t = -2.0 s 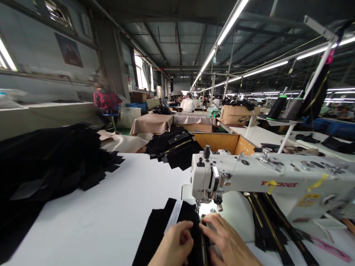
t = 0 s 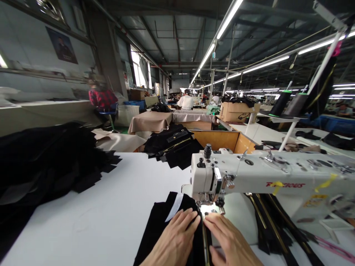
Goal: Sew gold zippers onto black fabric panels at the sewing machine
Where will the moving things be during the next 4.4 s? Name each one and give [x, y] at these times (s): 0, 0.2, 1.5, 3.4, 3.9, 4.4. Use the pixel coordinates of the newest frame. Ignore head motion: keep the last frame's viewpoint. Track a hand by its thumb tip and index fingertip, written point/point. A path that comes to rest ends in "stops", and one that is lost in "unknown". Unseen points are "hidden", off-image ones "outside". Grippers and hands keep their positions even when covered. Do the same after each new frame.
black fabric panel with leather trim and gold ring: [166, 235] [166, 235] [167, 235] [163, 262] [163, 263] [165, 257]
gold zipper on black tape: [206, 240] [205, 240] [207, 241] [207, 252] [207, 254] [207, 249]
right hand: [220, 251]/[201, 224] [219, 248]/[201, 221] [216, 239]/[200, 218] outside outside unknown

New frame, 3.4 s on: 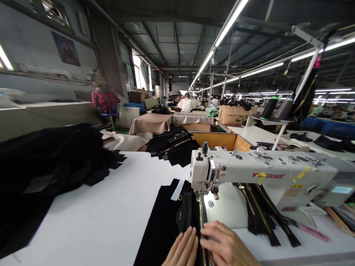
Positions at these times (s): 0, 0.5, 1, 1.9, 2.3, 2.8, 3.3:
black fabric panel with leather trim and gold ring: [169, 228] [168, 230] [170, 226] [172, 207] [174, 197] [174, 194] [175, 193]
gold zipper on black tape: [203, 231] [203, 234] [203, 229] [203, 216] [202, 205] [201, 201] [201, 200]
right hand: [213, 245]/[200, 246] outside unknown

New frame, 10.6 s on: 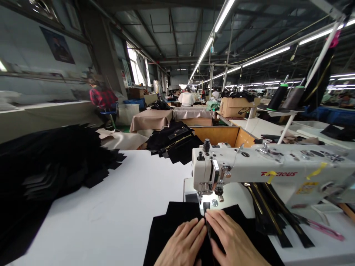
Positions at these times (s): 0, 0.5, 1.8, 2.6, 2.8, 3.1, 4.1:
black fabric panel with leather trim and gold ring: [243, 239] [239, 226] [238, 226] [239, 227] [238, 226] [238, 223] [236, 218]
gold zipper on black tape: [210, 238] [207, 228] [206, 225] [207, 225] [207, 225] [206, 223] [205, 219]
plain black fabric panel: [175, 236] [175, 225] [174, 225] [175, 223] [174, 223] [174, 220] [175, 217]
left hand: [192, 254]/[209, 228] [189, 239]/[207, 214] [183, 248]/[207, 222] [182, 246]/[207, 221] [181, 247]/[207, 221] [184, 240]/[206, 214] [186, 229]/[205, 207]
right hand: [217, 237]/[204, 216] [215, 220]/[202, 207] [217, 238]/[206, 228] [213, 246]/[206, 228] [214, 244]/[206, 228] [213, 238]/[205, 222] [214, 227]/[203, 212]

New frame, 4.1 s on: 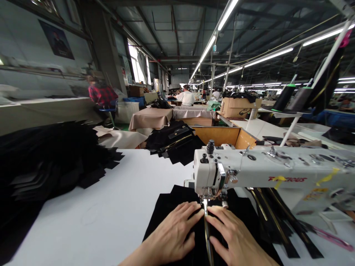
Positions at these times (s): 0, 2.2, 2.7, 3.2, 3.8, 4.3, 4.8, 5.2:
black fabric panel with leather trim and gold ring: [240, 225] [252, 256] [254, 257] [254, 253] [249, 245] [245, 234] [244, 226] [242, 222]
gold zipper on black tape: [206, 225] [213, 249] [213, 249] [213, 244] [210, 240] [209, 231] [209, 221] [208, 216]
plain black fabric panel: [175, 223] [173, 255] [173, 254] [173, 251] [172, 244] [173, 232] [174, 223] [174, 219]
left hand: [186, 236]/[207, 212] outside outside outside outside outside/[212, 261] outside/[210, 245] [186, 265]/[210, 241]
right hand: [217, 235]/[204, 218] outside unknown

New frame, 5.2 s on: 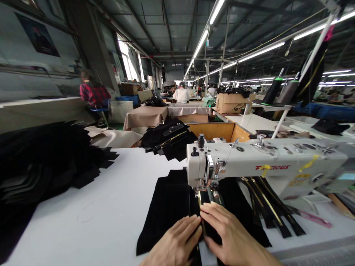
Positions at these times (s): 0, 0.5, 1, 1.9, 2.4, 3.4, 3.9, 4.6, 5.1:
black fabric panel with leather trim and gold ring: [233, 210] [231, 200] [229, 197] [227, 195] [228, 195] [228, 197] [226, 198] [226, 194] [225, 193]
gold zipper on black tape: [201, 207] [200, 199] [200, 198] [199, 195] stops
plain black fabric panel: [169, 211] [171, 199] [172, 196] [171, 193] [172, 192] [172, 191] stops
left hand: [181, 252]/[204, 229] [184, 229]/[202, 212] [186, 224]/[202, 210] [193, 217]/[202, 216] [185, 218]/[203, 215] [184, 213]/[199, 209] [187, 212]/[198, 212] [187, 209]/[198, 209] [198, 215]/[200, 215]
right hand: [209, 236]/[199, 214] [208, 222]/[198, 203] [206, 214]/[199, 204] [209, 216]/[199, 216] [208, 216]/[200, 217] [200, 228]/[195, 222] [195, 229]/[188, 234] [205, 205]/[198, 208] [208, 200]/[203, 203]

